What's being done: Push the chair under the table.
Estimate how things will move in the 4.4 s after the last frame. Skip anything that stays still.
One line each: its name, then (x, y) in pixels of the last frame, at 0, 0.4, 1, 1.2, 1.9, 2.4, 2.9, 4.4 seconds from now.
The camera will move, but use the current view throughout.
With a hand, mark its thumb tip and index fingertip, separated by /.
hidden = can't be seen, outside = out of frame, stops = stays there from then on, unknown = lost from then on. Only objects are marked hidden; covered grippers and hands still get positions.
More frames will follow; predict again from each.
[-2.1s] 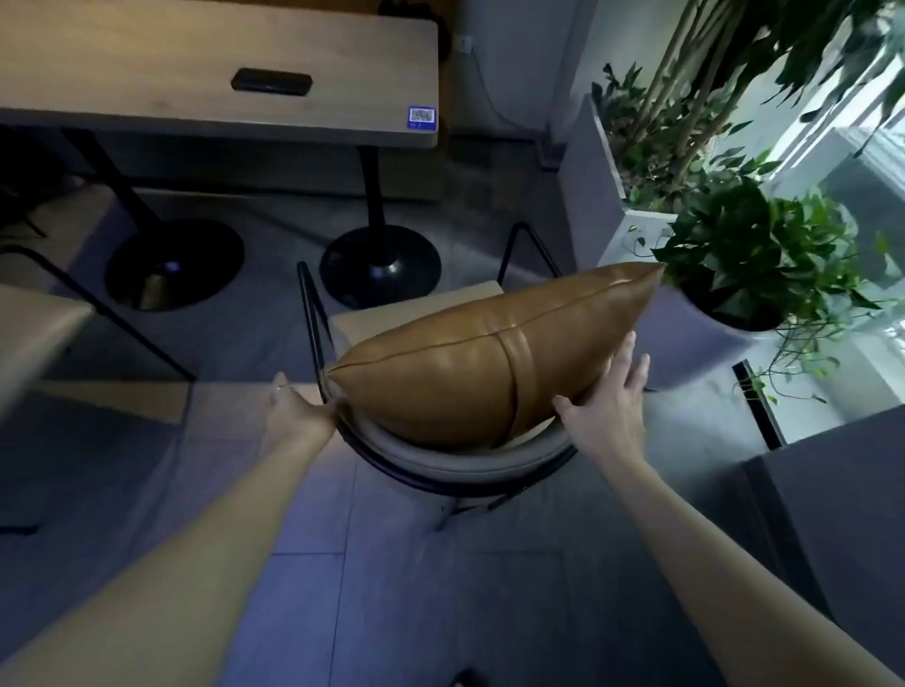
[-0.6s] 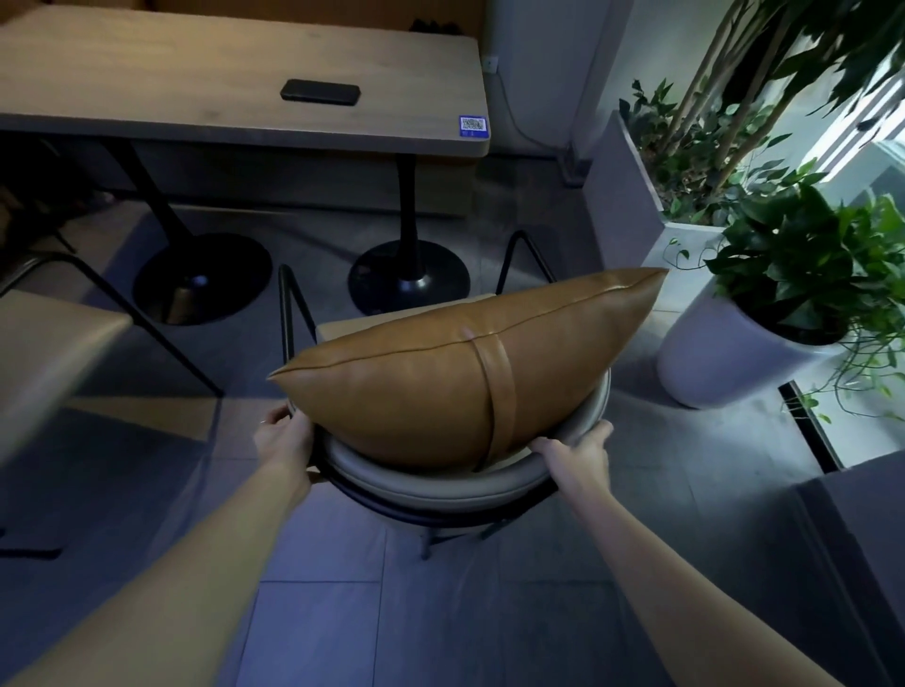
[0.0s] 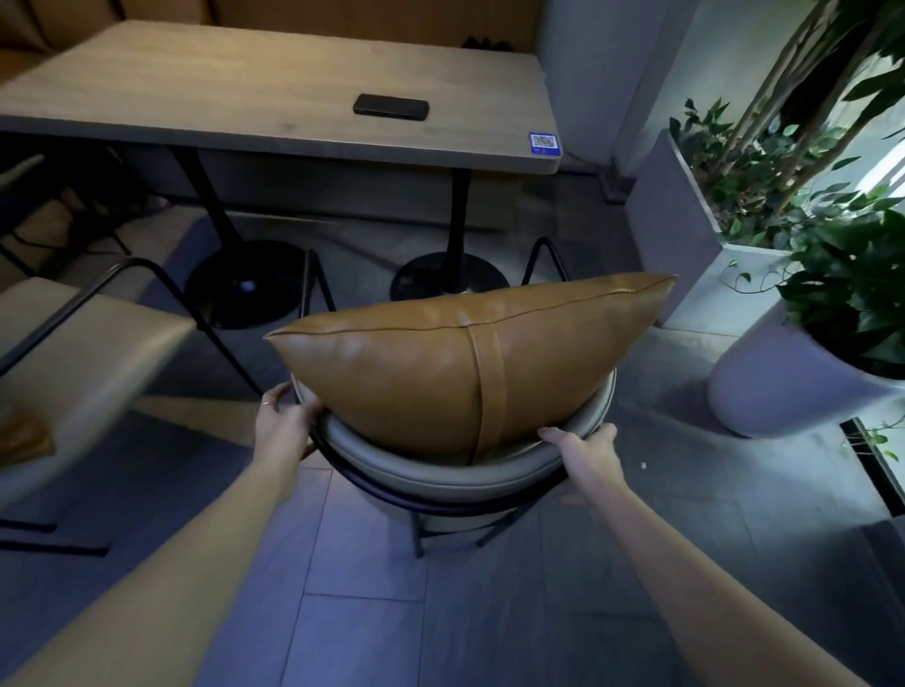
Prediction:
grey padded chair with black metal frame: (452, 479) (453, 478) (454, 461) (461, 459) (442, 419) (428, 379) (426, 346) (430, 338)
left hand: (319, 399)/(294, 384) (348, 421)/(314, 373) (352, 396)/(326, 351) (363, 390)/(337, 340) (345, 337)/(310, 304) (338, 293)/(309, 263) (337, 260)/(314, 232) (355, 249)/(304, 197)
right hand: (542, 431)/(580, 435) (558, 426)/(588, 404) (559, 413)/(583, 395) (570, 414)/(593, 398) (533, 377)/(562, 362) (513, 330)/(547, 322) (499, 296)/(529, 293) (510, 277)/(542, 249)

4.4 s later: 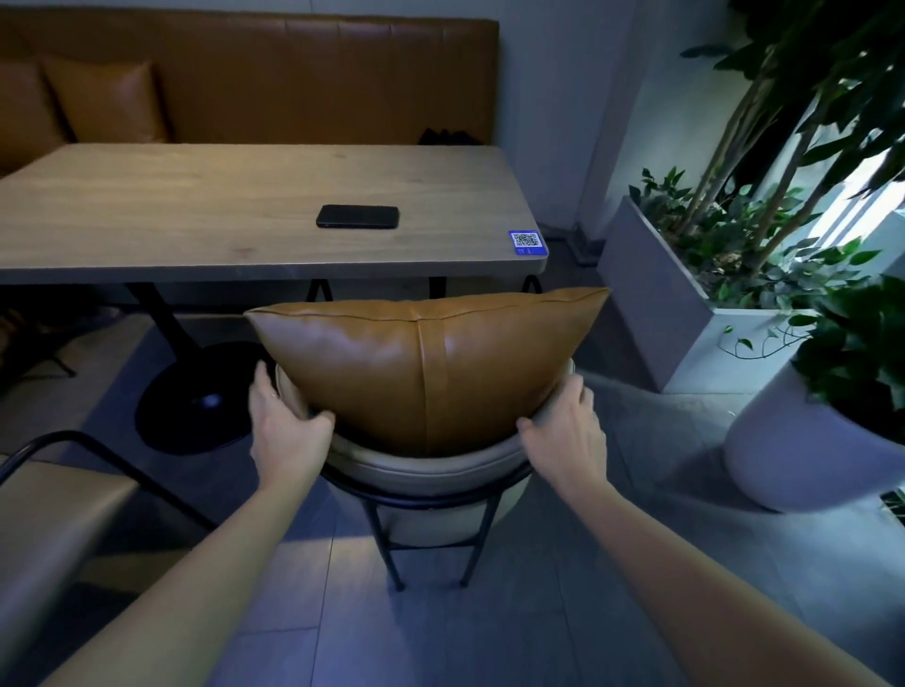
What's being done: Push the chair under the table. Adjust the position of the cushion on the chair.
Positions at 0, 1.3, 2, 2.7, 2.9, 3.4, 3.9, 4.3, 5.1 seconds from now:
grey padded chair with black metal frame: (427, 479) (397, 483) (392, 482) (276, 446) stops
brown leather cushion: (428, 371) (414, 369) (408, 365) (429, 353) (453, 354) stops
left hand: (328, 411)/(259, 356) (487, 383)/(470, 292) (481, 382)/(464, 291) (414, 360)/(394, 277) (288, 311)/(264, 222) unknown
right hand: (522, 421)/(555, 382) (479, 468)/(468, 441) (471, 464)/(462, 448) (425, 408)/(418, 389) (338, 316)/(338, 287) unknown

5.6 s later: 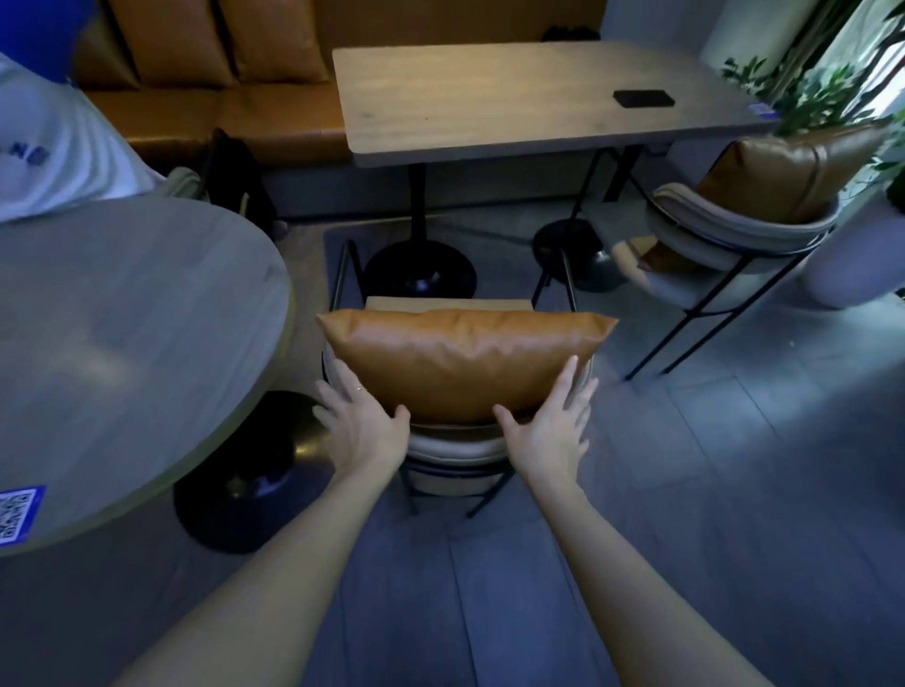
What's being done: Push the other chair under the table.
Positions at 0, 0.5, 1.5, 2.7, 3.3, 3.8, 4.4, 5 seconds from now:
grey padded chair with black metal frame: (455, 450) (456, 451) (467, 415) (491, 340) stops
left hand: (401, 405)/(332, 360) (396, 414)/(341, 378) (406, 370)/(364, 346) (434, 287)/(386, 258) (428, 280)/(378, 259) (421, 273)/(373, 259) (424, 273)/(374, 258) (429, 273)/(378, 258)
right hand: (497, 407)/(576, 358) (513, 415)/(581, 400) (533, 368)/(572, 348) (539, 285)/(565, 270) (535, 280)/(562, 255) (483, 299)/(506, 305) (457, 315)/(451, 295) (462, 315)/(462, 303)

